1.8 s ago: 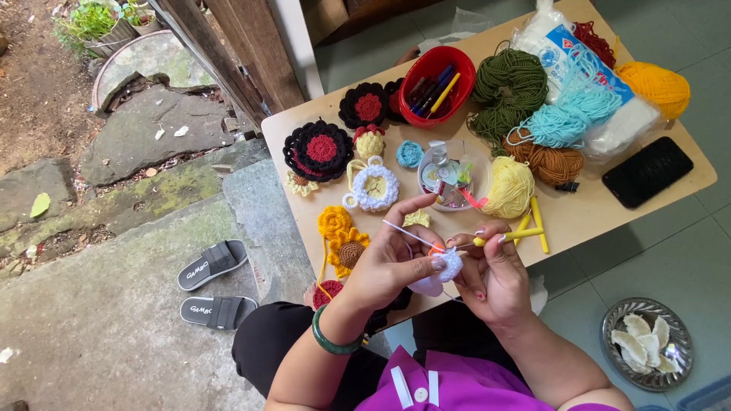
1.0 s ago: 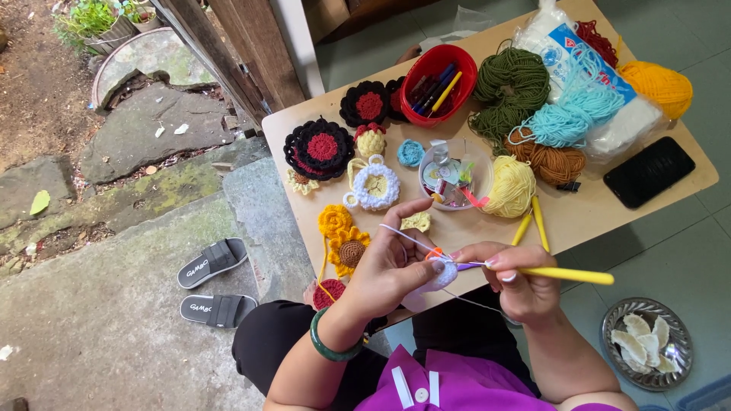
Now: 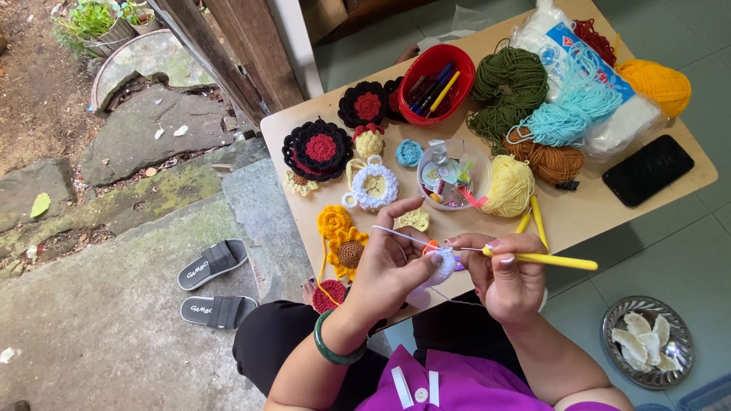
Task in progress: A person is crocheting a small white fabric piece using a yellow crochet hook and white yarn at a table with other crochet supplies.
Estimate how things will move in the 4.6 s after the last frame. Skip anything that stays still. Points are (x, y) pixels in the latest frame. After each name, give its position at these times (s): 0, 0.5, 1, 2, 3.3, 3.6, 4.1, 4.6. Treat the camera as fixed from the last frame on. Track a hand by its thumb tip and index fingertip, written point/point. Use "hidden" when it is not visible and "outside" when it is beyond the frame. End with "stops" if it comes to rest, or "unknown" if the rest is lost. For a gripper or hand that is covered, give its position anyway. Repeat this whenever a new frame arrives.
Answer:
yellow crochet hook: (529, 257) (526, 250) (518, 244) (533, 293) (508, 325) (496, 317) (496, 308) (486, 298)
left hand: (441, 262)/(420, 200) (441, 266)/(423, 202) (445, 268)/(427, 198) (435, 265)/(414, 202) (447, 262)/(414, 213) (445, 268)/(420, 209) (446, 267)/(425, 219) (423, 250)/(425, 238)
right hand: (511, 260)/(494, 252) (515, 253)/(498, 246) (511, 244)/(496, 241) (489, 296)/(478, 282) (470, 297)/(476, 293) (464, 297)/(466, 288) (466, 286)/(464, 277) (459, 274)/(448, 274)

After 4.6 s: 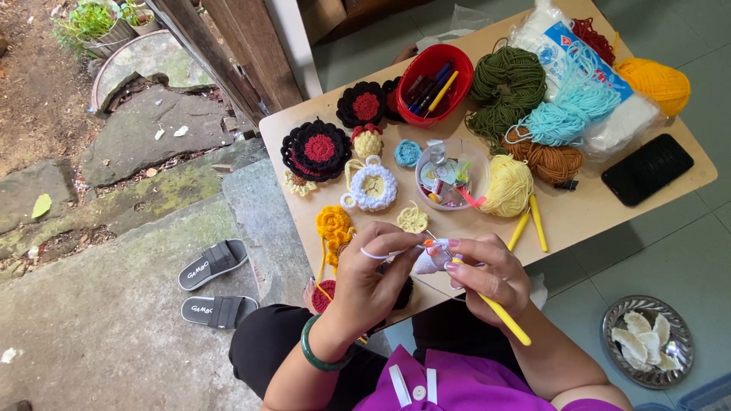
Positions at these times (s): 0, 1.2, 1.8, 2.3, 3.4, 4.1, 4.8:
yellow crochet hook: (485, 297) (518, 288) (518, 272) (516, 291) (488, 311) (496, 311) (509, 291)
small white crochet piece: (434, 258) (445, 275) (453, 264) (444, 270) (426, 257) (422, 267) (424, 270)
left hand: (422, 248)/(424, 237) (421, 238)/(418, 244) (442, 271)/(421, 264) (418, 240)/(441, 242) (427, 258)/(427, 230) (429, 261)/(436, 240) (432, 264)/(440, 244)
right hand: (458, 273)/(447, 272) (487, 283)/(470, 271) (491, 271)/(477, 264) (482, 280)/(472, 268) (460, 296)/(452, 287) (479, 301)/(454, 289) (474, 284)/(466, 277)

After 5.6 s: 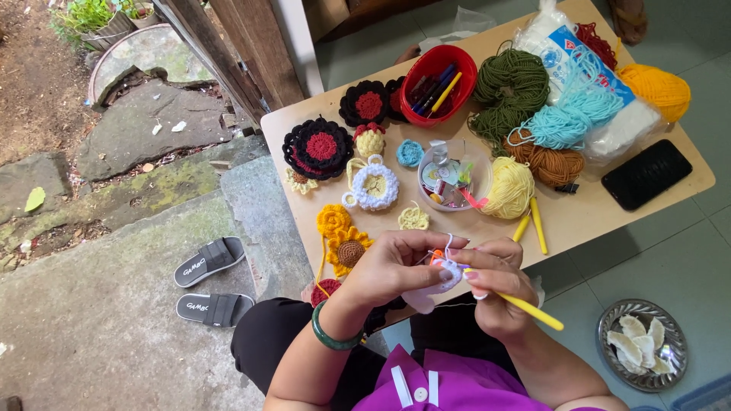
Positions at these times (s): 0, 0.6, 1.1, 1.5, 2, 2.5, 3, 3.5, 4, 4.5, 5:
yellow crochet hook: (509, 298) (509, 302) (509, 297) (517, 298) (529, 284) (528, 254) (520, 267) (513, 240) (507, 234) (509, 234) (506, 243)
small white crochet piece: (443, 277) (448, 273) (453, 276) (448, 279) (433, 281) (432, 275) (452, 270) (451, 266) (453, 263) stops
left hand: (450, 279)/(462, 244) (455, 258)/(459, 230) (460, 266)/(453, 215) (458, 268)/(451, 222) (447, 274)/(454, 224) (442, 280)/(467, 238) (463, 274)/(456, 225) (448, 259)/(442, 217) (448, 259)/(440, 217) (446, 252)/(444, 211) (437, 248)/(434, 208)
right hand: (480, 286)/(469, 281) (483, 285)/(483, 279) (486, 283)/(482, 285) (492, 297)/(485, 288) (507, 295)/(493, 286) (519, 261)/(498, 263) (503, 270)/(482, 265) (507, 245)/(488, 242) (504, 236)/(489, 236) (507, 237)/(491, 233) (500, 244)/(485, 238)

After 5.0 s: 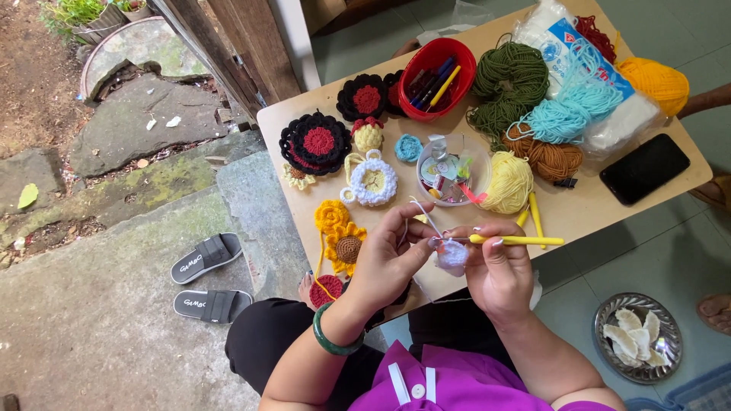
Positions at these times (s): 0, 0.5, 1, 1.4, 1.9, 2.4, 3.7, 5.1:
yellow crochet hook: (506, 240) (513, 255) (511, 250) (509, 249) (493, 262) (474, 279) (482, 285) (465, 276)
small white crochet piece: (451, 255) (449, 255) (456, 255) (458, 252) (449, 257) (440, 260) (441, 254) (427, 254)
left hand: (437, 245)/(433, 204) (433, 242)/(425, 201) (445, 250)/(437, 205) (457, 252)/(437, 199) (433, 238)/(417, 187) (431, 247)/(419, 194) (446, 246)/(424, 208) (424, 249)/(422, 194)
right hand: (500, 240)/(484, 235) (500, 255)/(487, 247) (509, 248)/(495, 239) (506, 248)/(491, 239) (473, 253)/(472, 252) (439, 262)/(452, 257) (445, 249)/(453, 244) (433, 246)/(430, 237)

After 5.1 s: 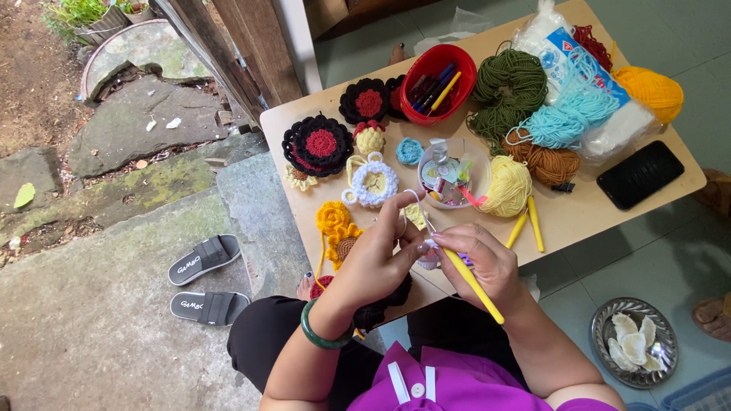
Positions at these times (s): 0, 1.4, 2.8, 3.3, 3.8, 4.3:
yellow crochet hook: (467, 275) (482, 268) (490, 277) (500, 264) (509, 250) (510, 268)
small white crochet piece: (429, 253) (442, 253) (444, 256) (450, 256) (450, 253) (442, 255)
left hand: (426, 249)/(426, 194) (448, 262)/(436, 181) (448, 256)/(415, 172) (451, 257)/(418, 173) (447, 256)/(407, 172) (435, 251)/(399, 172)
right hand: (436, 245)/(433, 237) (451, 248)/(464, 244) (458, 256)/(456, 254) (474, 256)/(473, 248) (482, 255)/(485, 245) (472, 264)/(470, 266)

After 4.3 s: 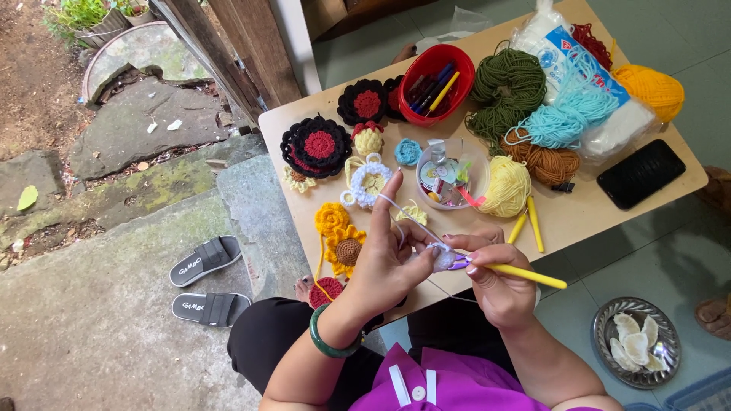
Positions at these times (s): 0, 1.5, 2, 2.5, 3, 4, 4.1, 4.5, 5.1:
yellow crochet hook: (508, 269) (517, 274) (503, 284) (495, 296) (484, 311) (495, 303) (497, 302) (499, 312) (522, 306)
small white crochet piece: (441, 257) (431, 263) (429, 259) (429, 256) (428, 257) (440, 257) (440, 261) (444, 276) (439, 268)
left hand: (434, 253)/(397, 174) (424, 258)/(396, 180) (417, 252)/(392, 176) (416, 250)/(389, 178) (423, 249)/(398, 184) (433, 252)/(371, 185) (431, 255)/(368, 183) (438, 266)/(389, 182) (431, 259)/(378, 176)
right hand: (470, 266)/(468, 268) (469, 271)/(468, 271) (460, 275)/(454, 279) (456, 279)/(443, 266) (453, 287)/(442, 270) (466, 279)/(457, 262) (466, 279)/(458, 263) (470, 289)/(466, 274) (486, 292)/(472, 282)

